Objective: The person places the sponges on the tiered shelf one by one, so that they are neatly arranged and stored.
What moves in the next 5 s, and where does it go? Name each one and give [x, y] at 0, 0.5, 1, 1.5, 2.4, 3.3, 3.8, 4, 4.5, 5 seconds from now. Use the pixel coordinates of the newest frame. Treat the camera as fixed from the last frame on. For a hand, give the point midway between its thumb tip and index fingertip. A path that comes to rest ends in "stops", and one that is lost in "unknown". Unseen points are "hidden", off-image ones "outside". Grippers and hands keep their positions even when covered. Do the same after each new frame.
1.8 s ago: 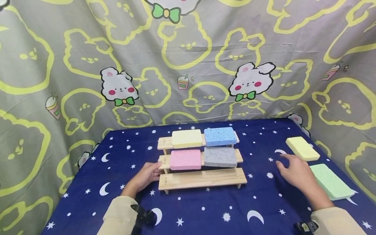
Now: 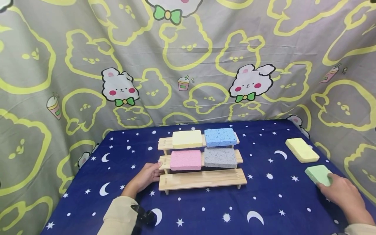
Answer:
green sponge: [328, 180] [324, 180] [311, 180] [293, 170] [237, 170] [195, 187] [186, 185] [187, 184] stops
right hand: [330, 182] [329, 183] [316, 178] [296, 171] [239, 173] [197, 190] [187, 188] stops

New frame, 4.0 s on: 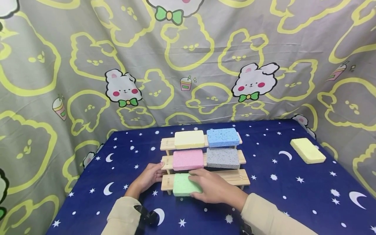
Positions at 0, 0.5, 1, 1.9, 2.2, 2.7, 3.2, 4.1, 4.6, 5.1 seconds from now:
right hand: [190, 187] [188, 186] [189, 186] [190, 186] [197, 187] [215, 181] [242, 177] [298, 156] [313, 159] [314, 159]

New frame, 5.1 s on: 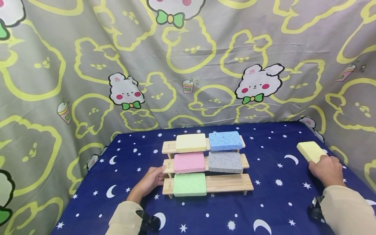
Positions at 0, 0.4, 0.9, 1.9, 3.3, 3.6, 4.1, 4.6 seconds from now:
yellow sponge: [314, 154] [313, 155] [310, 158] [282, 164] [237, 190] [231, 193] [228, 187] [227, 186]
right hand: [321, 164] [323, 164] [319, 168] [292, 173] [248, 197] [240, 196] [238, 190] [238, 187]

